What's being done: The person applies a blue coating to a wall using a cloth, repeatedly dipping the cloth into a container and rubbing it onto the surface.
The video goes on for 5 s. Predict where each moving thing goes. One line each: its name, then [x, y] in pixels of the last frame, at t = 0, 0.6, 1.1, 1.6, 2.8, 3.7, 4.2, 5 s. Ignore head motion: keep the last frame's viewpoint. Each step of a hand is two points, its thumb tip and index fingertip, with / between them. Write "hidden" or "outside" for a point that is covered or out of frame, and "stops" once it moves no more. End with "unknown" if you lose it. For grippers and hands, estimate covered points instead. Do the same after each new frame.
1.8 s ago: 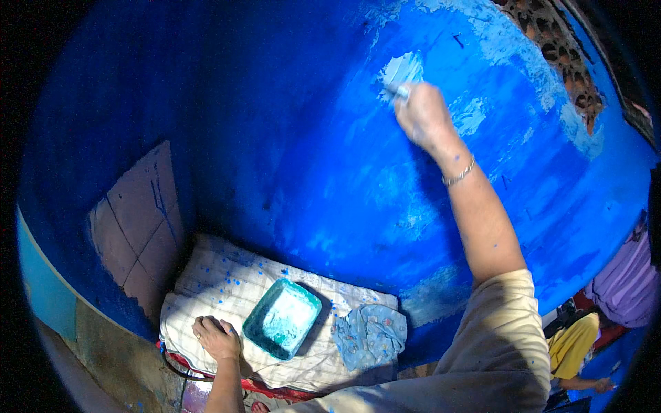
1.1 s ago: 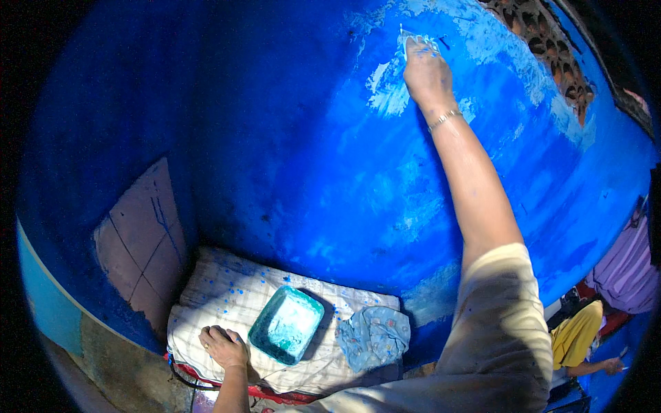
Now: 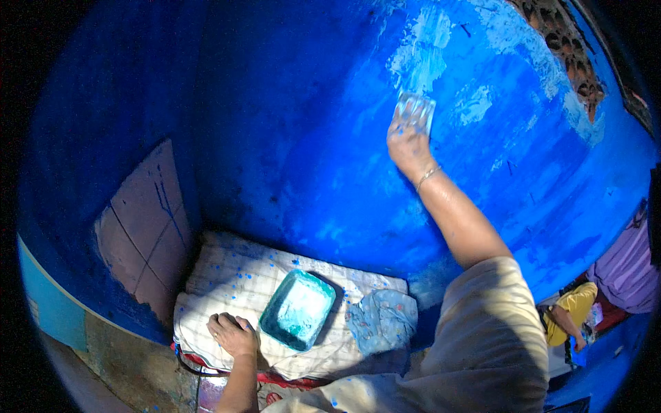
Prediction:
flat paint-smeared scraper: [415, 112] [369, 142] [369, 161] [379, 100] [372, 94] outside outside [306, 295]
right hand: [400, 128]/[403, 104] [366, 155]/[362, 144] [363, 171]/[357, 155] [380, 97]/[384, 82] [362, 106]/[365, 84] [435, 2]/outside outside [314, 298]/[313, 296]

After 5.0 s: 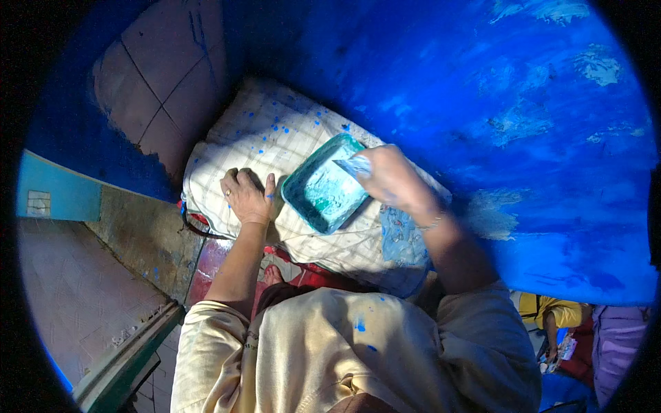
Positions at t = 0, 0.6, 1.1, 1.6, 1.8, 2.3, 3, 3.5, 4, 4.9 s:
flat paint-smeared scraper: [354, 166] [349, 162] [346, 159] [337, 162] [330, 175] [348, 157] [331, 180] [401, 160] hidden hidden
left hand: [271, 176]/[247, 173] [283, 182]/[257, 169] [286, 182]/[259, 170] [286, 182]/[261, 170] [286, 182]/[260, 171] [286, 182]/[260, 170] [287, 181]/[260, 170] [286, 180]/[260, 169] [276, 181]/[253, 173] [278, 181]/[254, 175]
right hand: [363, 173]/[362, 170] [333, 179]/[331, 179] [345, 169]/[339, 161] [336, 172]/[336, 173] [331, 188]/[330, 187] [346, 169]/[343, 167] [331, 188]/[332, 188] [415, 158]/[397, 141] unknown

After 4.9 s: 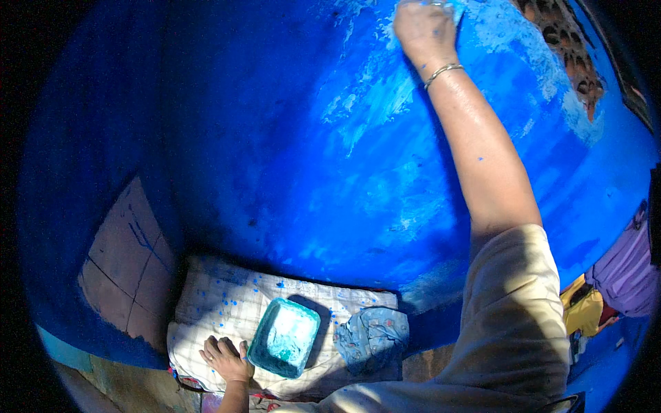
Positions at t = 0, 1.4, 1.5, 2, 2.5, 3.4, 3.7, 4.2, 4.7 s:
flat paint-smeared scraper: [439, 8] hidden hidden hidden hidden hidden [414, 25] [418, 57] [496, 19]
right hand: [413, 16]/[419, 5] outside outside outside outside [362, 59]/[363, 64] [409, 38]/[407, 24] [409, 73]/[411, 50] [505, 32]/[489, 5]

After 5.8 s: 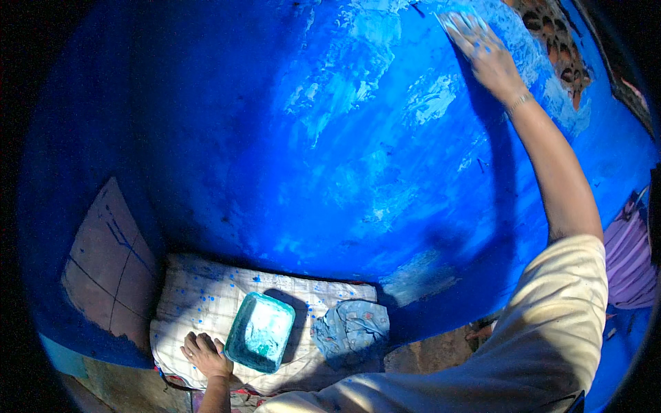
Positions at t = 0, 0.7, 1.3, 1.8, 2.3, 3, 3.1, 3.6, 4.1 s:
flat paint-smeared scraper: [462, 28] [506, 7] [467, 25] hidden hidden hidden hidden [334, 169] [380, 47]
left hand: [215, 342]/[203, 339] [216, 341]/[203, 337] [216, 341]/[203, 338] [225, 332]/[214, 328] [215, 344]/[202, 341] [220, 339]/[208, 334] stops
right hand: [475, 43]/[443, 23] [504, 18]/[493, 3] [470, 39]/[457, 20] outside outside outside outside [326, 192]/[319, 168] [382, 46]/[393, 33]

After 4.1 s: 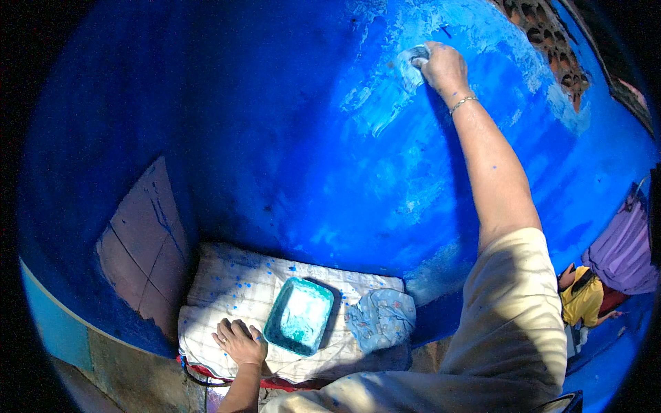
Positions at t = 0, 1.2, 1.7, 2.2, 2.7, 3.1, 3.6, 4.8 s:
flat paint-smeared scraper: [413, 62] [359, 151] [344, 166] [439, 47] [363, 229] [429, 302] [487, 329] hidden
left hand: [252, 329]/[237, 325] [253, 329]/[240, 325] [253, 329]/[240, 325] [250, 330]/[237, 326] [250, 329]/[237, 325] [248, 328]/[235, 324] [265, 365]/[243, 369] [301, 366]/[285, 370]
right hand: [415, 61]/[423, 50] [357, 163]/[349, 139] [339, 184]/[337, 161] [436, 52]/[428, 40] [367, 232]/[360, 226] [428, 307]/[424, 301] [486, 331]/[486, 329] [476, 376]/[476, 376]

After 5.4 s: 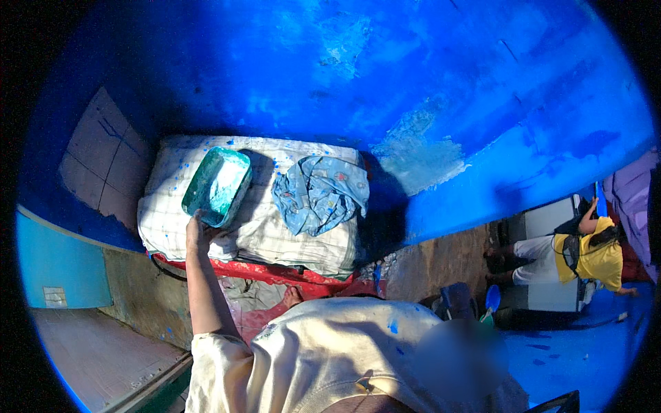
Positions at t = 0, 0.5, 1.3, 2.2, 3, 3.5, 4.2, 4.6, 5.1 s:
flat paint-smeared scraper: hidden hidden [306, 189] hidden [302, 182] [296, 206] [309, 176] [308, 185] [309, 182]
green rectangular plastic container: [217, 187] [226, 192] [290, 200] [295, 199] stops
left hand: [198, 210]/[209, 210] [196, 209]/[205, 205] [303, 231]/[265, 216] [311, 238]/[271, 217] [308, 243]/[276, 221] [308, 245]/[288, 225] [307, 242]/[277, 222] stops
right hand: [450, 293]/[453, 293] [453, 291]/[458, 288] [307, 194]/[307, 192] [309, 207]/[310, 209] [308, 190]/[302, 184] [302, 213]/[295, 209] [316, 185]/[305, 180] [311, 197]/[304, 187] [314, 190]/[307, 187]

